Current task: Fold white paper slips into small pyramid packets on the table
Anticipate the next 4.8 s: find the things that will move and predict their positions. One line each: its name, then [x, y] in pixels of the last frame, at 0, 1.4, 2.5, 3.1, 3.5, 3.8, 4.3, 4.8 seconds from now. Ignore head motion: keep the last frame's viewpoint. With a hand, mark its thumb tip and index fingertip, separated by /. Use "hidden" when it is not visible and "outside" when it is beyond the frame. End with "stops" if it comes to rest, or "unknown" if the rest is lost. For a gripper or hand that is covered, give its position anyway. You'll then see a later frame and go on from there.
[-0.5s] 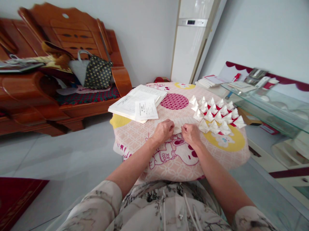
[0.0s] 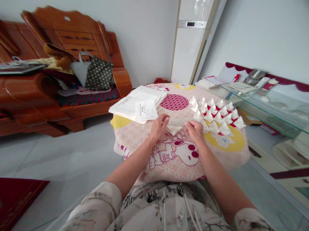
folded white paper pyramid: [174, 130] [239, 122] [237, 131] stops
white printed paper slip: [146, 110] [146, 110] [146, 110] [146, 110] [154, 110] [171, 120] [174, 124] [172, 128]
left hand: [169, 119]/[170, 119] [166, 121]/[167, 118] [167, 123]/[169, 121] [152, 120]/[154, 112] [159, 118]/[159, 120] [175, 130]/[175, 131] unknown
right hand: [185, 123]/[185, 129] [244, 129]/[241, 127] [245, 132]/[242, 130] [178, 131]/[176, 134] [179, 130]/[177, 128] [180, 131]/[175, 128] [185, 128]/[185, 131] [182, 128]/[183, 133]

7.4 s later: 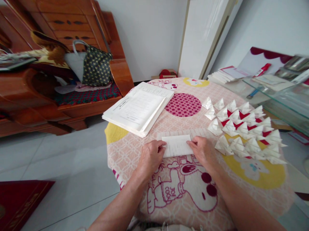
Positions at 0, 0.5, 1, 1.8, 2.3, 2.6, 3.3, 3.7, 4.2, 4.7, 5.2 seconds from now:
left hand: [162, 148]/[167, 144] [162, 147]/[167, 141] [165, 150]/[179, 148] [171, 152]/[185, 153] [168, 151]/[181, 153] [169, 151]/[180, 152] [171, 155]/[182, 156] [161, 156]/[171, 158] [171, 156]/[177, 151] [173, 146]/[175, 146] [174, 147]/[175, 149]
right hand: [189, 141]/[192, 148] [188, 141]/[191, 147] [189, 140]/[192, 143] [185, 144]/[182, 146] [184, 151]/[182, 152] [197, 150]/[195, 152] [183, 147]/[182, 148] [183, 148]/[182, 150] [183, 148]/[182, 150] [185, 149]/[180, 151] [184, 147]/[180, 151]

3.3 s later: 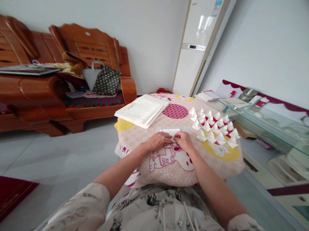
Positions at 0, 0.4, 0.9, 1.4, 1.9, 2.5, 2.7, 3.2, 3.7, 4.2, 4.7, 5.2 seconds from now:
white printed paper slip: [170, 134] [170, 135] [170, 134] [172, 132] [172, 132] [171, 132] [172, 132] [173, 129] [172, 129] [171, 137] [171, 139] [171, 136]
left hand: [166, 143]/[173, 144] [158, 143]/[166, 145] [165, 143]/[170, 140] [168, 135]/[169, 136] [168, 135]/[168, 137] [167, 134]/[168, 136] [165, 133]/[167, 134] [168, 133]/[167, 125] [168, 130]/[166, 133] [163, 136]/[167, 135] unknown
right hand: [175, 138]/[173, 139] [175, 139]/[174, 140] [175, 138]/[174, 140] [175, 136]/[172, 138] [175, 136]/[172, 138] [174, 135]/[171, 138] [178, 134]/[175, 138] [180, 132]/[180, 133] [179, 134]/[179, 134] [180, 139]/[175, 139] [178, 145]/[174, 147] [176, 137]/[175, 133]

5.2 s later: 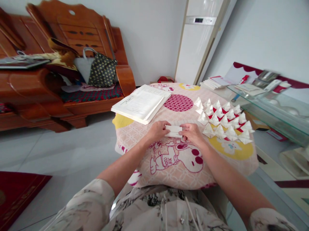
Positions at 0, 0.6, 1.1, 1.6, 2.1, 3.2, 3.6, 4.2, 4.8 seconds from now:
left hand: [167, 131]/[170, 127] [166, 131]/[167, 123] [164, 132]/[164, 126] [164, 132]/[164, 129] [164, 132]/[164, 129] [167, 138]/[176, 139] [168, 137]/[176, 138] [168, 137]/[175, 138] [171, 133]/[173, 132]

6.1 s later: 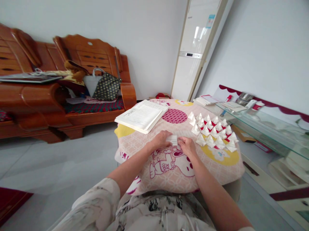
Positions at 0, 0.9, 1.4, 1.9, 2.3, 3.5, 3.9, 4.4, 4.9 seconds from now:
white printed paper slip: [172, 140] [176, 132] stops
left hand: [169, 144]/[172, 135] [168, 135]/[171, 136] [166, 133]/[173, 134] [165, 134]/[172, 135] [165, 137]/[172, 139] [170, 133]/[171, 135] stops
right hand: [179, 141]/[177, 139] [180, 138]/[176, 136] [181, 134]/[177, 134] [175, 139]/[174, 140] [175, 139]/[173, 142] [177, 141]/[173, 144] [176, 142]/[172, 144] [177, 142]/[174, 146] [177, 142]/[176, 147]

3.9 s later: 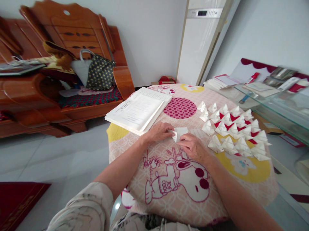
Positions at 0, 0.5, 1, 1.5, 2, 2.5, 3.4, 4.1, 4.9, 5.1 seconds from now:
right hand: [181, 145]/[176, 148] [182, 145]/[179, 150] [183, 146]/[181, 152] [182, 146]/[182, 152] [182, 146]/[183, 153] [182, 147]/[184, 153] [182, 147]/[182, 153] [180, 145]/[179, 151] stops

